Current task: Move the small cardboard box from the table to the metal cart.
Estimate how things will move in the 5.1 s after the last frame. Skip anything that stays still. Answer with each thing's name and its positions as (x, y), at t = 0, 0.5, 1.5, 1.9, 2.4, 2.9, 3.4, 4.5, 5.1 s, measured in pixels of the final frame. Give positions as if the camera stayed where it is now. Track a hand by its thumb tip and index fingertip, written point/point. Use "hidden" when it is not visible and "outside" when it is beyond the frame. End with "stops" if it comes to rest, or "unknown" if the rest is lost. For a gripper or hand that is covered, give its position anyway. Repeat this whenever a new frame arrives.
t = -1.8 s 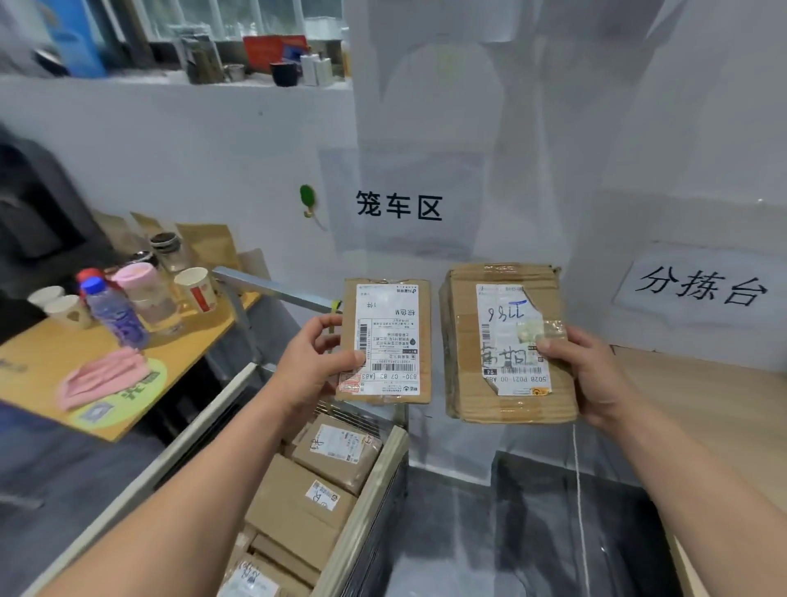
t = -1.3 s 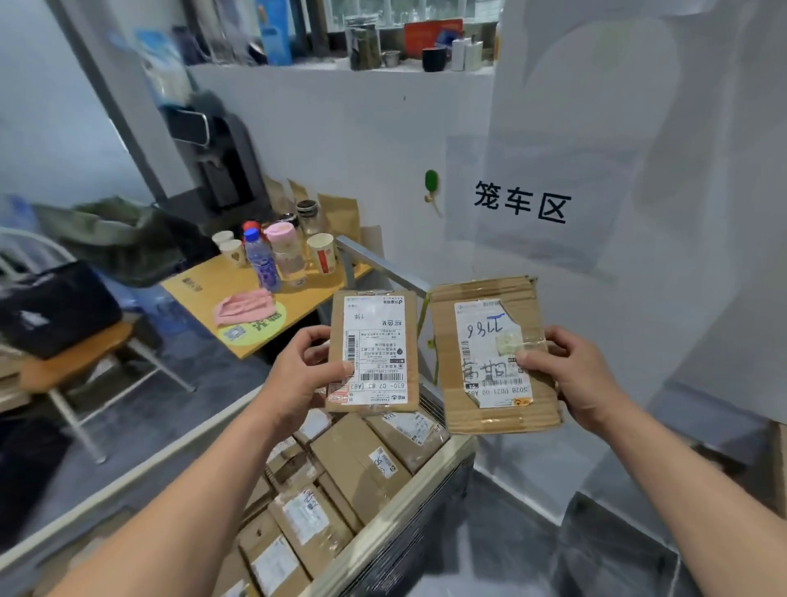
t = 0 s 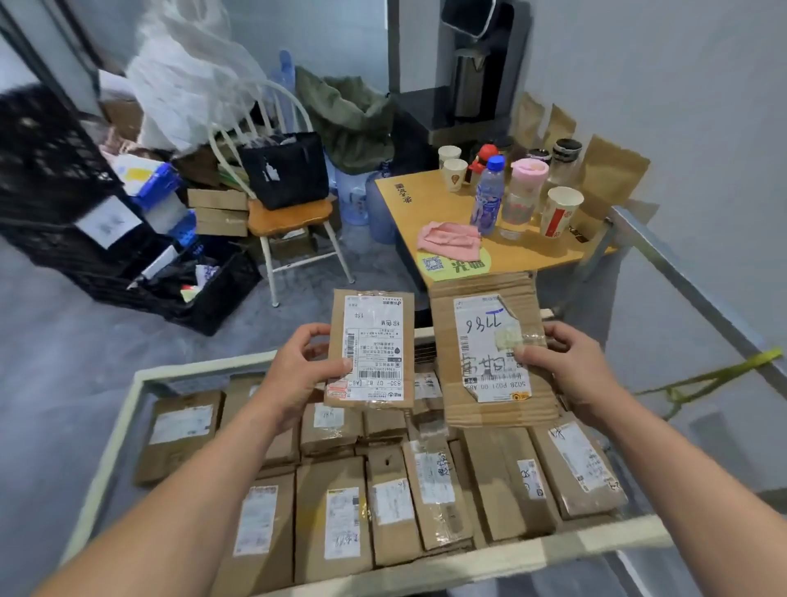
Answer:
small flat cardboard box with white label: (371, 348) (216, 414) (254, 523) (279, 533) (275, 530) (275, 530) hidden hidden hidden
worn cardboard box with torn label and blue writing: (492, 350) (348, 380) (320, 510) (335, 515) (342, 517) (342, 517) hidden hidden hidden
left hand: (356, 369)/(342, 334) (201, 441)/(190, 403) (242, 541)/(238, 516) (261, 559)/(261, 523) (264, 530)/(270, 509) (349, 391)/(350, 348) (635, 390)/(614, 317) unknown
right hand: (516, 356)/(520, 336) (367, 380)/(371, 360) (334, 511)/(338, 504) (358, 516)/(363, 489) (359, 508)/(369, 480) (392, 391)/(427, 356) (712, 427)/outside unknown

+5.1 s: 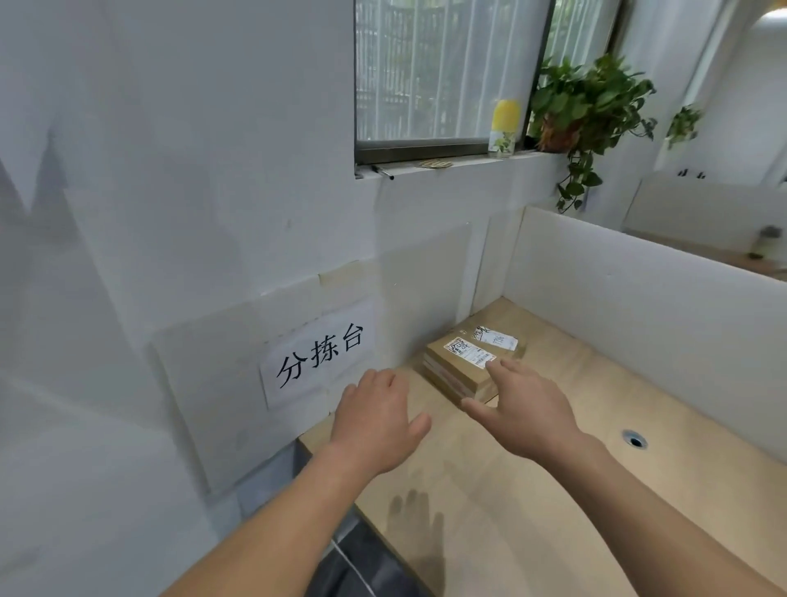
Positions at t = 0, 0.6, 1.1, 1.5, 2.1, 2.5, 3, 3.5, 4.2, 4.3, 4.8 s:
cardboard box with scribbled barcode label: (462, 366) (462, 366) (462, 366) (462, 366) (461, 368) (451, 372) (454, 374) (454, 377) (447, 372) stops
cardboard box marked 7786 with small red sticker: (494, 342) (494, 342) (494, 342) (494, 342) (494, 342) (494, 342) (488, 340) (486, 342) (501, 351) (512, 359) (541, 410)
left hand: (427, 408)/(404, 381) (501, 355)/(482, 334) (500, 348)/(483, 335) (470, 354)/(461, 350) (452, 361)/(442, 355) (449, 366)/(437, 356) (443, 361)/(445, 355) (446, 365)/(443, 354) (507, 355)/(511, 360) (512, 359)/(516, 367) (525, 411)/(533, 418)
right hand: (462, 395)/(485, 383) (534, 353)/(552, 347) (546, 347)/(564, 344) (506, 352)/(523, 354) (477, 361)/(485, 361) (464, 369)/(475, 364) (485, 354)/(502, 333) (487, 360)/(498, 333) (514, 366)/(533, 353) (531, 373)/(541, 374) (563, 432)/(576, 443)

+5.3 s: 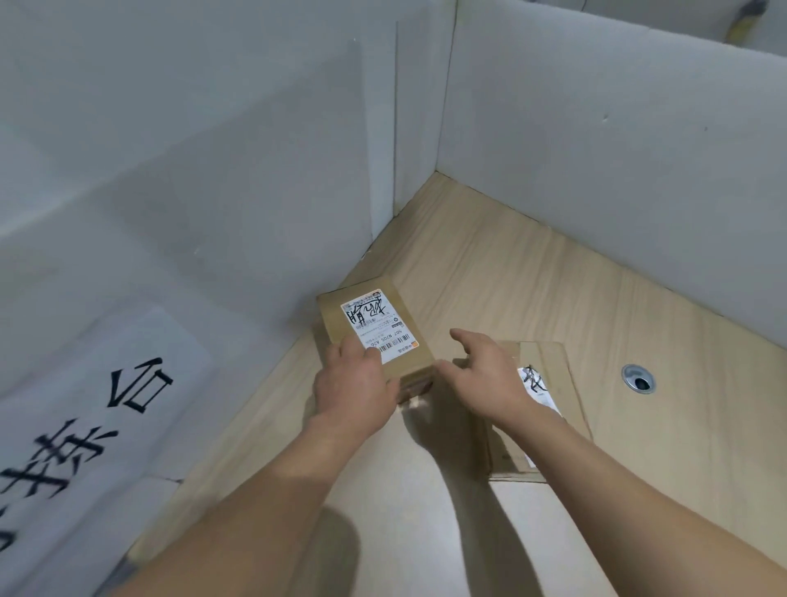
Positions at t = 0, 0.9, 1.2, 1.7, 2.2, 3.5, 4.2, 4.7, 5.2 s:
cardboard box with scribbled barcode label: (375, 336) (374, 368) (374, 368) (374, 368) (374, 368) (371, 365) (400, 390) (409, 402) (413, 415)
cardboard box marked 7786 with small red sticker: (531, 406) (532, 409) (531, 409) (549, 445) (569, 499) (529, 400) (502, 408) (516, 429) (527, 445)
left hand: (391, 375)/(372, 360) (530, 450)/(508, 420) (511, 455)/(500, 416) (514, 482)/(498, 426) (532, 547)/(514, 481) (445, 377)/(442, 337) (399, 380)/(376, 346) (399, 391)/(394, 379) (391, 420)/(390, 370)
right hand: (438, 363)/(452, 331) (582, 451)/(603, 427) (564, 467)/(571, 457) (587, 487)/(584, 479) (607, 542)/(606, 531) (562, 434)/(577, 399) (528, 422)/(539, 400) (537, 455)/(538, 438) (556, 472)/(556, 444)

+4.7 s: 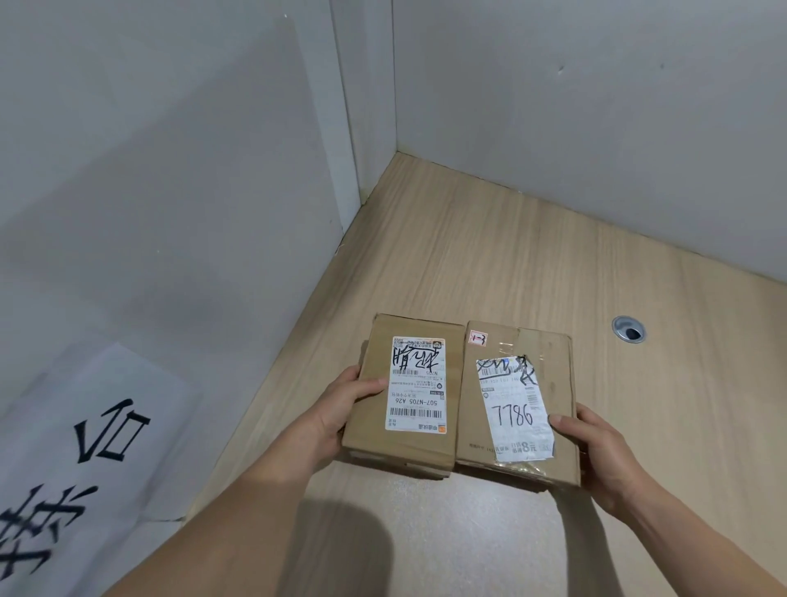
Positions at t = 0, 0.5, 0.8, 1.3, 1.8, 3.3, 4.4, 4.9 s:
cardboard box with scribbled barcode label: (407, 393) (413, 405) (414, 403) (417, 404) (412, 367) outside hidden hidden
cardboard box marked 7786 with small red sticker: (518, 402) (532, 416) (533, 417) (553, 420) (641, 366) outside hidden hidden
left hand: (394, 386)/(387, 374) (391, 418)/(382, 365) (393, 421)/(381, 369) (406, 435)/(382, 368) (425, 451)/(372, 356) unknown
right hand: (543, 424)/(541, 407) (564, 438)/(559, 410) (563, 443)/(582, 392) (591, 446)/(613, 390) (698, 397)/(710, 323) outside/(608, 459) unknown

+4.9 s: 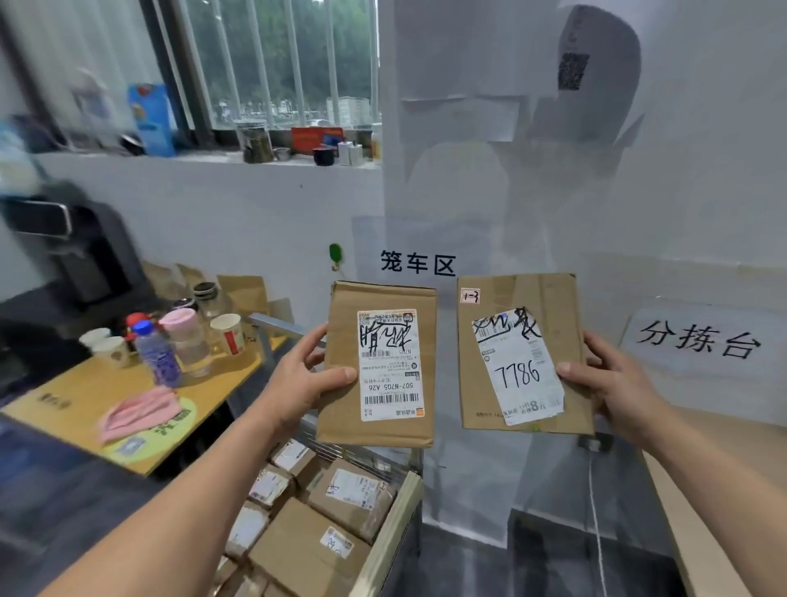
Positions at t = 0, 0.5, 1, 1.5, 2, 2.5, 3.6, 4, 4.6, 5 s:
cardboard box with scribbled barcode label: (379, 364) (295, 388) (209, 470) outside outside outside outside outside outside outside
cardboard box marked 7786 with small red sticker: (524, 352) (430, 346) (362, 386) (200, 471) outside outside outside outside outside outside
left hand: (356, 377)/(338, 325) (271, 407)/(237, 356) (180, 503)/(131, 432) outside outside unknown
right hand: (554, 375)/(557, 329) (457, 355)/(453, 317) (392, 401)/(383, 352) (228, 501)/(245, 409) outside outside outside outside outside outside

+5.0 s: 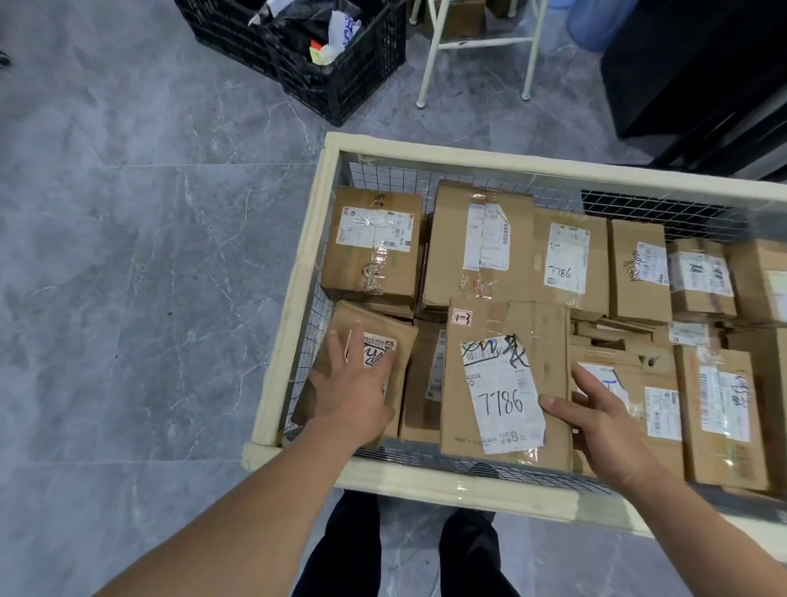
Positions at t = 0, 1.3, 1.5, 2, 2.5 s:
cardboard box marked 7786 with small red sticker: (507, 384) (458, 377) (443, 374) (452, 391) (438, 380)
left hand: (386, 405)/(392, 341) (390, 350)/(401, 346) (382, 371)/(388, 344) (401, 387)/(410, 362) (387, 391)/(389, 360)
right hand: (539, 402)/(546, 358) (489, 392)/(502, 343) (479, 387)/(472, 360) (489, 392)/(478, 383) (486, 416)/(476, 395)

